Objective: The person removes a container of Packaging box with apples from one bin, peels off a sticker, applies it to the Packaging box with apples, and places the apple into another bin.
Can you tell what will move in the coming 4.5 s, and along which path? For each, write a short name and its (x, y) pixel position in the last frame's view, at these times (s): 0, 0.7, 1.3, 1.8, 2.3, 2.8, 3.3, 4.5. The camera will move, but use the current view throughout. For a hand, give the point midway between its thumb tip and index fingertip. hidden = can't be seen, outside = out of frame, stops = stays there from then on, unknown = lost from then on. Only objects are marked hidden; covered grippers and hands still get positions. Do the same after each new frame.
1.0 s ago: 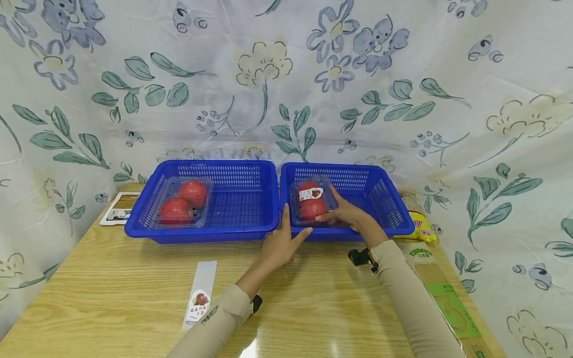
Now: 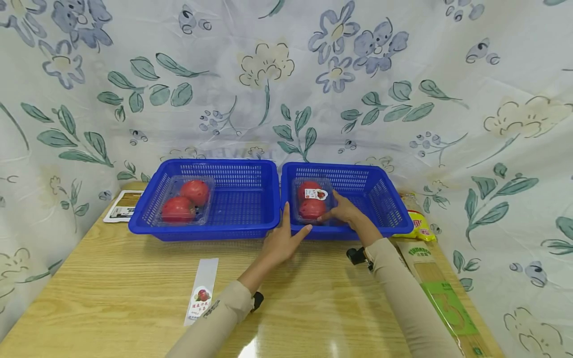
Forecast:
left hand: (292, 213) (223, 221) (122, 210) (132, 211) stops
right hand: (320, 204) (287, 183) (213, 192) (200, 202) (196, 209) (191, 205) (188, 200) (185, 193)

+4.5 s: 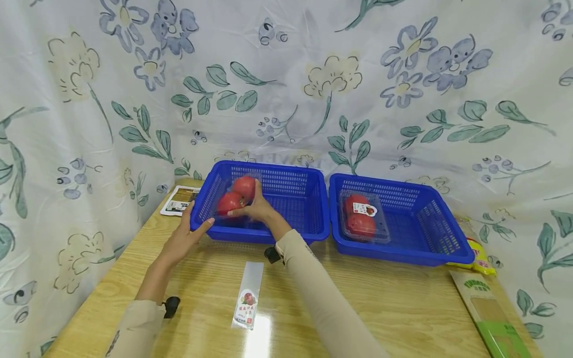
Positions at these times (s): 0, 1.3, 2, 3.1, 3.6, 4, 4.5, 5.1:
clear plastic box of two apples: (235, 197) (266, 200) (291, 266) (313, 290) (317, 289) (319, 279) (318, 272) (320, 272)
left hand: (195, 208) (199, 193) (254, 245) (276, 283) (285, 285) (285, 275) (285, 269) (286, 269)
right hand: (238, 194) (280, 197) (307, 249) (341, 281) (336, 292) (334, 279) (329, 272) (330, 272)

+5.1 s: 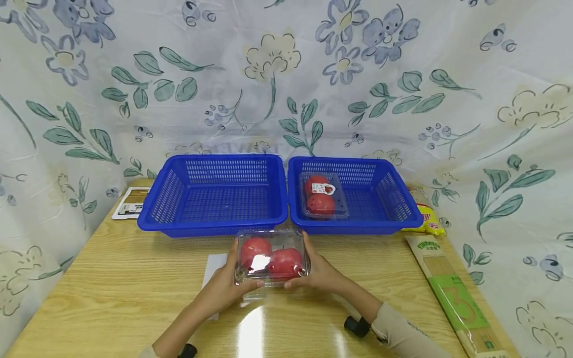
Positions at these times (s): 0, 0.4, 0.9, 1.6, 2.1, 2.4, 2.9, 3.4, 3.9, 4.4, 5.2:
apple label sticker: (208, 304) (208, 304) (208, 304) (205, 302) (199, 292) (202, 287) (243, 302) (259, 301) (266, 283) (267, 285) (267, 276)
white sticker backing strip: (213, 271) (213, 271) (213, 271) (206, 293) (195, 279) (196, 276) (239, 286) (262, 280) (271, 267) (271, 266) (267, 263)
left hand: (243, 258) (221, 257) (203, 270) (211, 280) (201, 283) (204, 278) (245, 285) (254, 279) (256, 306) (257, 303) (260, 297)
right hand: (288, 256) (293, 254) (298, 253) (295, 251) (301, 245) (275, 261) (238, 305) (247, 301) (256, 285) (254, 289) (253, 280)

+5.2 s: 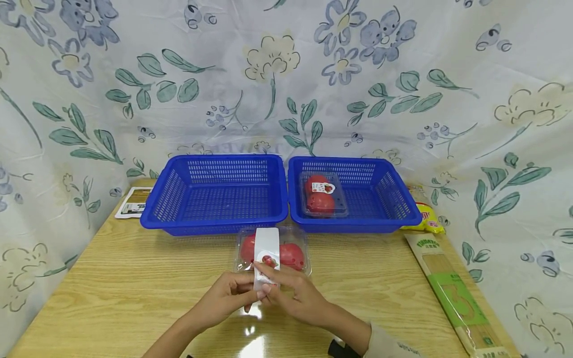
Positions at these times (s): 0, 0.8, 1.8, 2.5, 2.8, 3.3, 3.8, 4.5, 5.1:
apple label sticker: (267, 271) (280, 242) (279, 247) (275, 246) (270, 248) (269, 239) (273, 240) stops
white sticker backing strip: (267, 256) (222, 272) (213, 267) (209, 263) stops
left hand: (260, 293) (215, 282) (204, 285) (225, 253) (255, 244) (258, 234) (264, 231) (266, 238) (267, 237)
right hand: (254, 276) (278, 258) (275, 256) (271, 257) (268, 259) (277, 242) (272, 252) stops

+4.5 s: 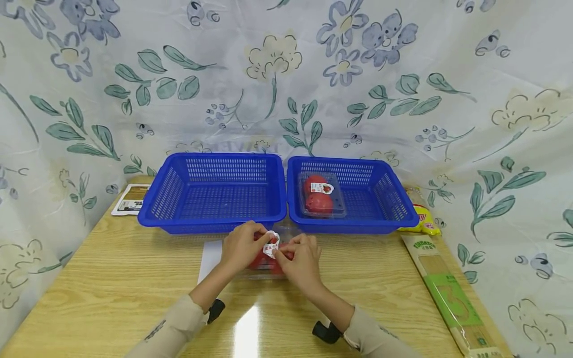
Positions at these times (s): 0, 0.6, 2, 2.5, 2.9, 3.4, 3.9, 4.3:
left hand: (265, 238) (266, 236) (263, 247) (263, 247) (260, 240) (260, 239) (252, 235) (239, 246)
right hand: (269, 254) (269, 251) (269, 246) (268, 248) (269, 253) (271, 268) (280, 257) (291, 251)

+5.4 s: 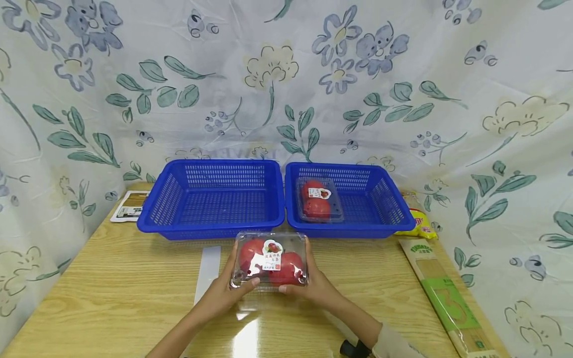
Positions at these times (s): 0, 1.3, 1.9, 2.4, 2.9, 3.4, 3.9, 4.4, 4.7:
clear plastic box of two apples: (270, 262) (270, 298) (273, 299) (285, 283) (308, 251) (347, 201) (363, 184) stops
apple label sticker: (272, 256) (270, 288) (275, 291) (288, 271) (312, 241) (350, 192) (365, 174) (363, 177) (363, 180)
left hand: (239, 260) (239, 268) (247, 268) (257, 246) (265, 231) (284, 230) (293, 217) stops
right hand: (289, 259) (288, 290) (290, 297) (301, 281) (322, 253) (358, 207) (372, 188) stops

